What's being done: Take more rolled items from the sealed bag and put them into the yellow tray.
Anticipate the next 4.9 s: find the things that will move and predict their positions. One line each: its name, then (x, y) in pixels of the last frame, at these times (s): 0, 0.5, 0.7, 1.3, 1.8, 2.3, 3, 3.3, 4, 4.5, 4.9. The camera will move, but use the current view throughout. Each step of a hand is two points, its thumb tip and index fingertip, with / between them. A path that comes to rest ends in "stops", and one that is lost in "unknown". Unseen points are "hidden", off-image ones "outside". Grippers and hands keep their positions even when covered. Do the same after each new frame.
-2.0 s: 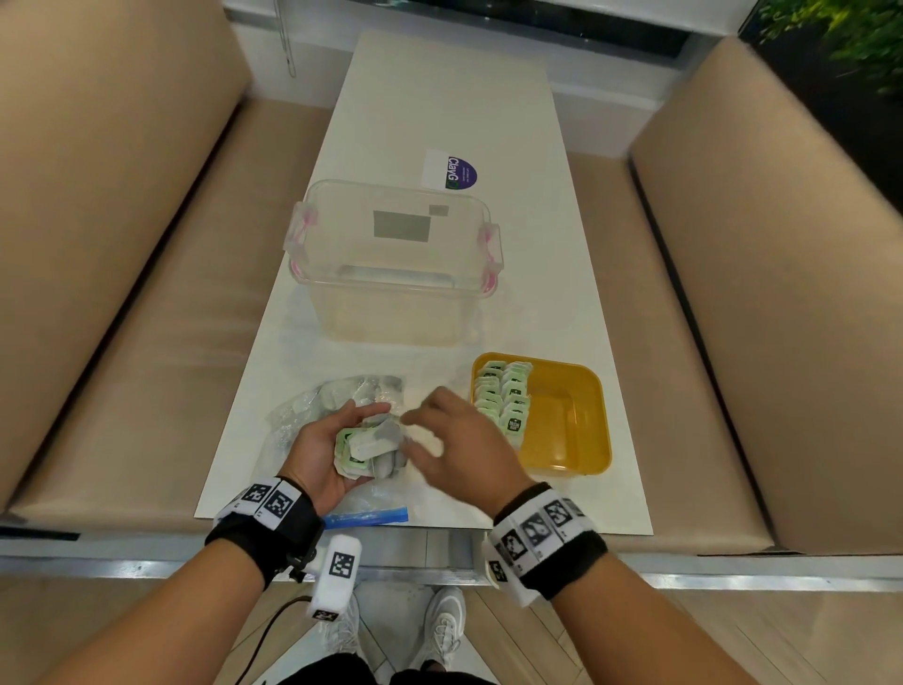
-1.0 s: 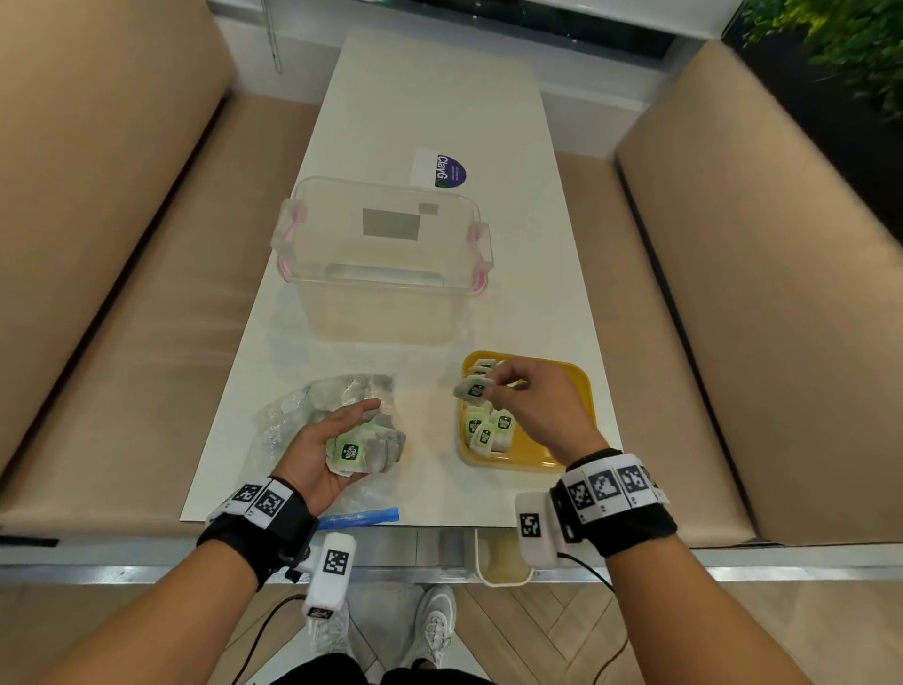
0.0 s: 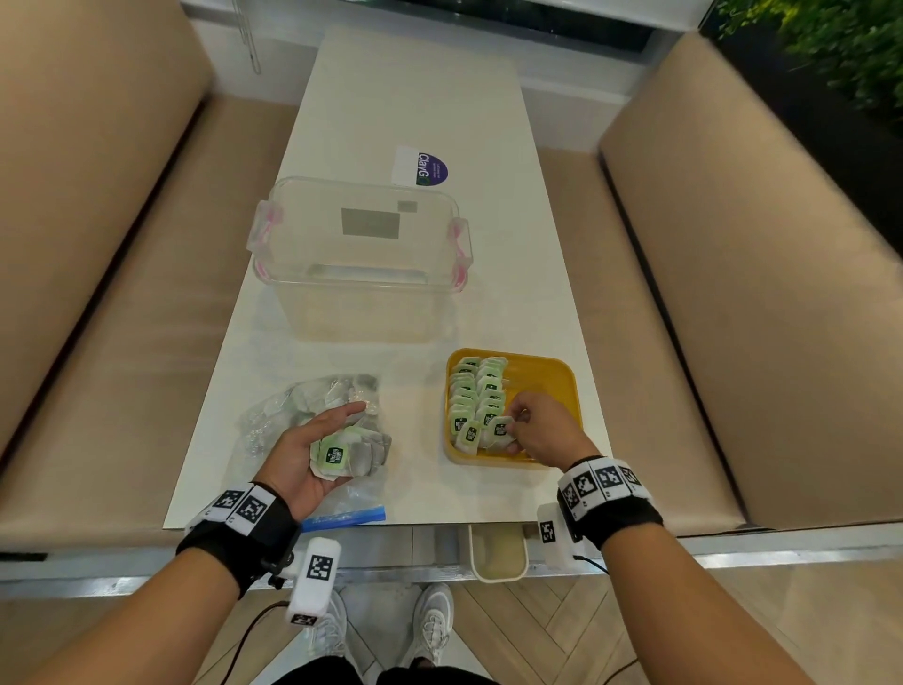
handful of green-labelled packets: (348, 452) (347, 452) (346, 453) (347, 453) (346, 454) (347, 452) (343, 450) (344, 451) (330, 453) (322, 451) (335, 444)
left hand: (343, 416)/(365, 404) (342, 417)/(362, 405) (341, 419)/(361, 406) (340, 418)/(361, 405) (340, 420)/(360, 406) (340, 417)/(361, 405) (336, 417)/(356, 404) (335, 418)/(355, 405) (318, 398)/(363, 407) (319, 394)/(357, 406) (326, 395)/(362, 403)
right hand: (512, 423)/(506, 422) (491, 453)/(509, 428) (491, 452)/(505, 433) (491, 440)/(497, 434) (490, 442)/(510, 438) (483, 420)/(475, 406) (471, 411)/(468, 420) (476, 412)/(462, 412) (342, 468)/(326, 423) (337, 449)/(329, 441) (370, 411)/(376, 403)

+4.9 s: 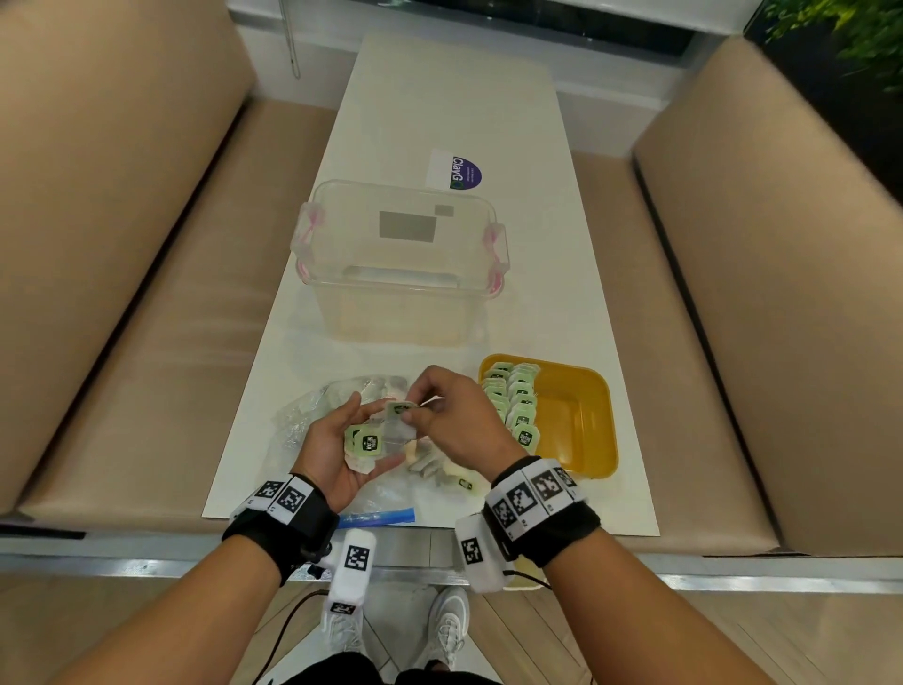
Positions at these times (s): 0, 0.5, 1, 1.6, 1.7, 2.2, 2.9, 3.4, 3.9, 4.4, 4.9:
green-labelled rolled packet: (399, 415) (501, 390) (533, 434) (526, 443) stops
green-labelled rolled packet: (457, 482) (457, 482) (457, 482) (457, 482) (457, 482) (457, 482) (457, 482) (457, 482) (457, 482) (457, 493) (448, 500)
right hand: (406, 413)/(413, 406) (508, 394)/(521, 388) (542, 441)/(548, 429) (538, 456)/(546, 453) (542, 450)/(542, 454) (533, 447)/(527, 447) (540, 421)/(537, 397) (505, 430)/(501, 417) (503, 425)/(498, 425) (459, 500)/(472, 490) (460, 512)/(462, 501)

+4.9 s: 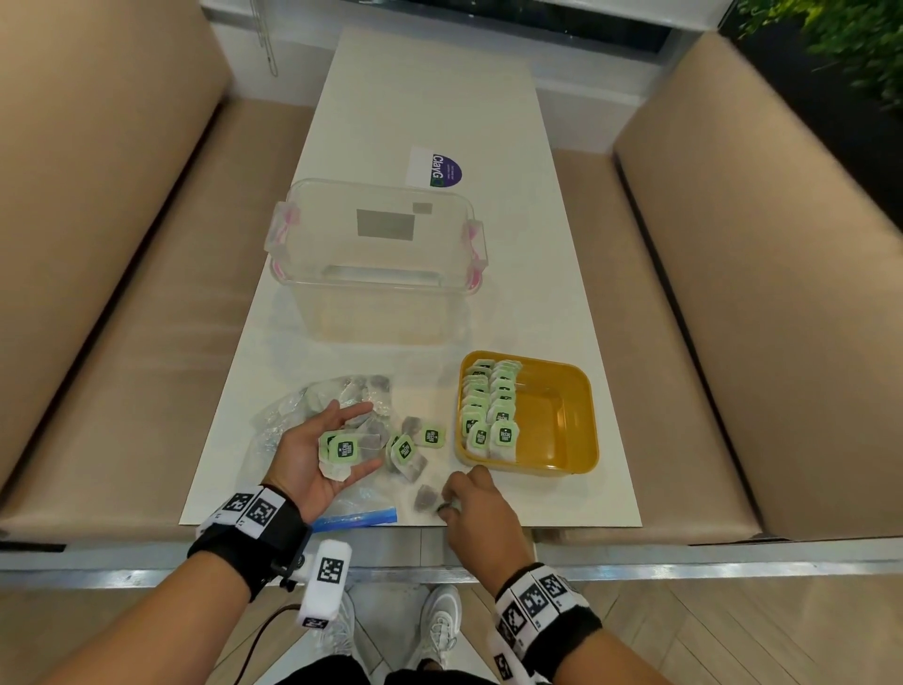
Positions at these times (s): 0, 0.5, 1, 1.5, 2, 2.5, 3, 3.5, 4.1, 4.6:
green-labelled rolled packet: (430, 499) (534, 415) (543, 379) (533, 384) (528, 378) (526, 379) (526, 376) (528, 380) (526, 401) (521, 401)
right hand: (443, 510)/(445, 499) (537, 421)/(528, 389) (559, 382)/(548, 379) (551, 383)/(540, 384) (550, 377)/(537, 380) (555, 371)/(543, 375) (549, 368)/(552, 375) (549, 373)/(559, 376) (538, 410)/(534, 393) (519, 397)/(528, 409)

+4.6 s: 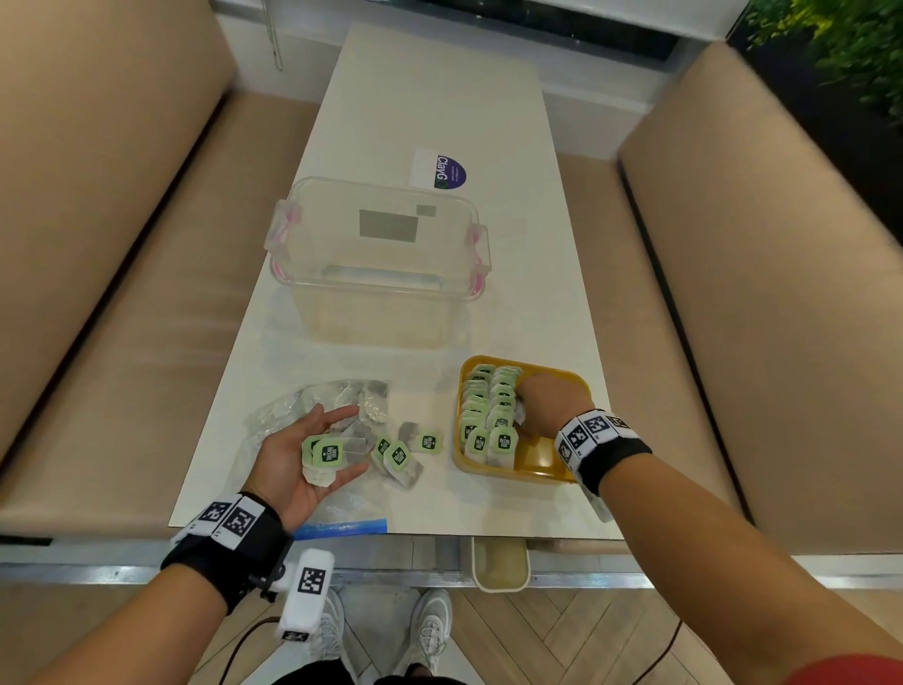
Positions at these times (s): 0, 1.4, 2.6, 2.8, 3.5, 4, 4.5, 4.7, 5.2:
handful of green-labelled packets: (332, 455) (330, 455) (329, 454) (328, 454) (329, 454) (329, 455) (318, 454) stops
green-labelled rolled packet: (521, 410) (536, 392) stops
green-labelled rolled packet: (402, 462) (402, 462) (402, 462) (402, 462) (402, 462) (402, 462) (394, 455) (390, 452) (381, 445)
left hand: (325, 407)/(361, 411) (322, 408)/(359, 412) (323, 409)/(360, 413) (323, 409)/(360, 413) (322, 409)/(358, 413) (320, 408)/(359, 412) (307, 407)/(346, 409) stops
right hand: (519, 405)/(527, 418) (548, 390)/(540, 389) (545, 377)/(542, 381) (546, 376)/(540, 382) (536, 380)/(547, 374) (533, 352)/(541, 348) (400, 436)/(402, 428) (398, 457)/(400, 436) (421, 447)/(409, 441)

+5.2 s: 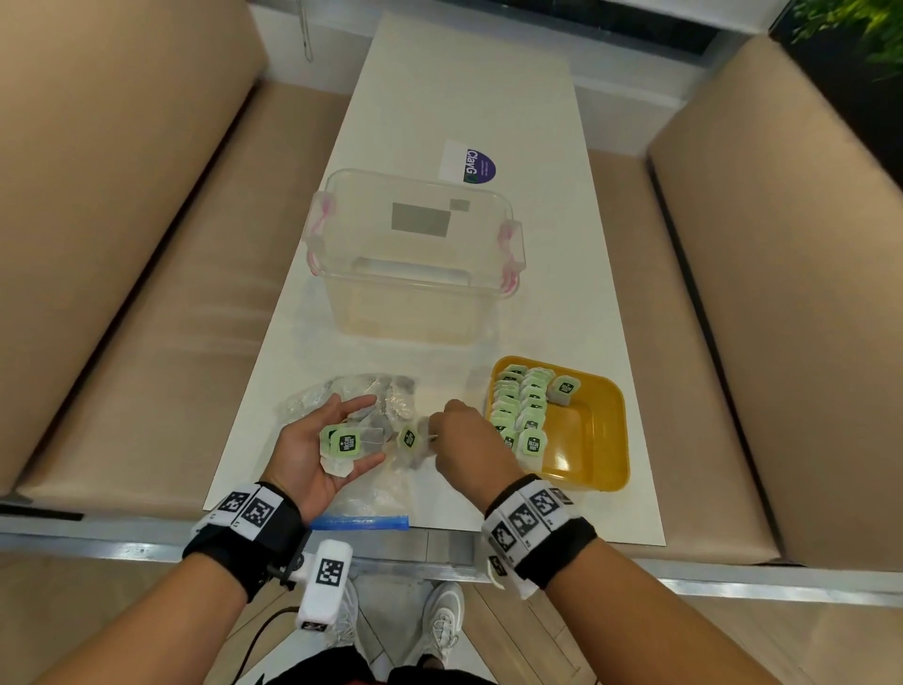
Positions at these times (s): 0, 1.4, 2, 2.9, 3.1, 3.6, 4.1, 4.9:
green-labelled rolled packet: (411, 439) (561, 396) (562, 393) (563, 394) (563, 394) (563, 394) hidden hidden
green-labelled rolled packet: (410, 444) (410, 444) (410, 444) (412, 439) (490, 389) (574, 410) (561, 406) (560, 403)
right hand: (450, 443)/(438, 437) (588, 390)/(572, 388) (590, 382)/(577, 374) (435, 435)/(417, 425) (513, 389)/(496, 383) (599, 401)/(582, 403) (587, 401)/(568, 400) (441, 411)/(438, 395)

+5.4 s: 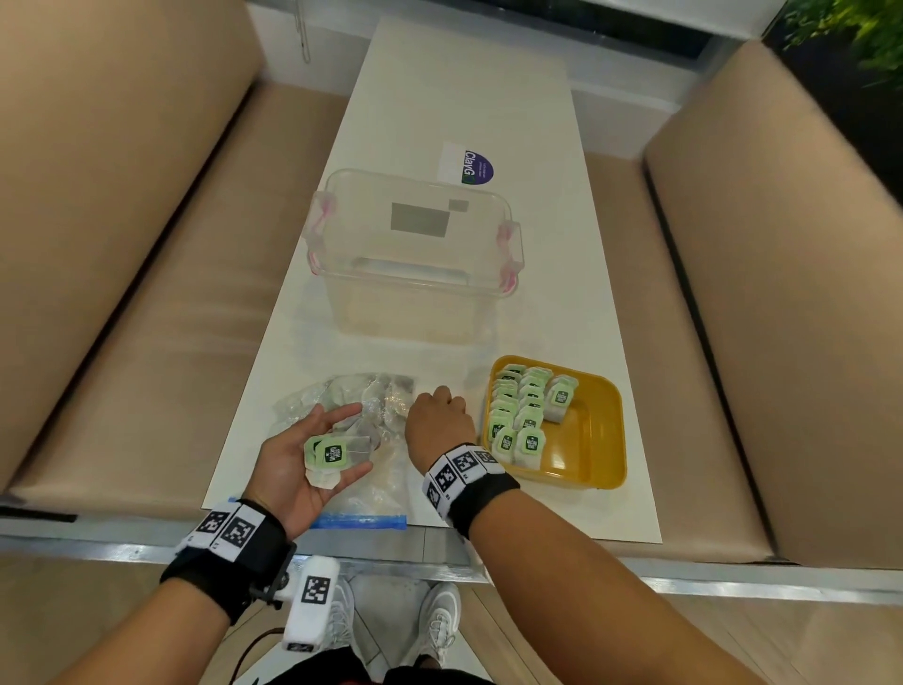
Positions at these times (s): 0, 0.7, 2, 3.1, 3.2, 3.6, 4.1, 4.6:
handful of green-labelled packets: (334, 455) (358, 451) (378, 454) (417, 438) (420, 436) (408, 446) (406, 453) (407, 457)
green-labelled rolled packet: hidden (488, 361) (562, 410) (567, 413) hidden hidden hidden hidden
green-labelled rolled packet: hidden hidden hidden (449, 420) (485, 407) (571, 415) (563, 425) (558, 421)
left hand: (325, 406)/(363, 409) (352, 405)/(385, 407) (374, 407)/(406, 413) (406, 389)/(442, 399) (406, 390)/(441, 400) (395, 399)/(429, 410) (397, 404)/(430, 417) (396, 412)/(429, 422)
right hand: (423, 426)/(431, 408) (491, 361)/(492, 354) (585, 409)/(572, 388) (453, 422)/(455, 419) (492, 404)/(495, 399) (584, 417)/(585, 413) (576, 428)/(572, 422) (546, 424)/(557, 425)

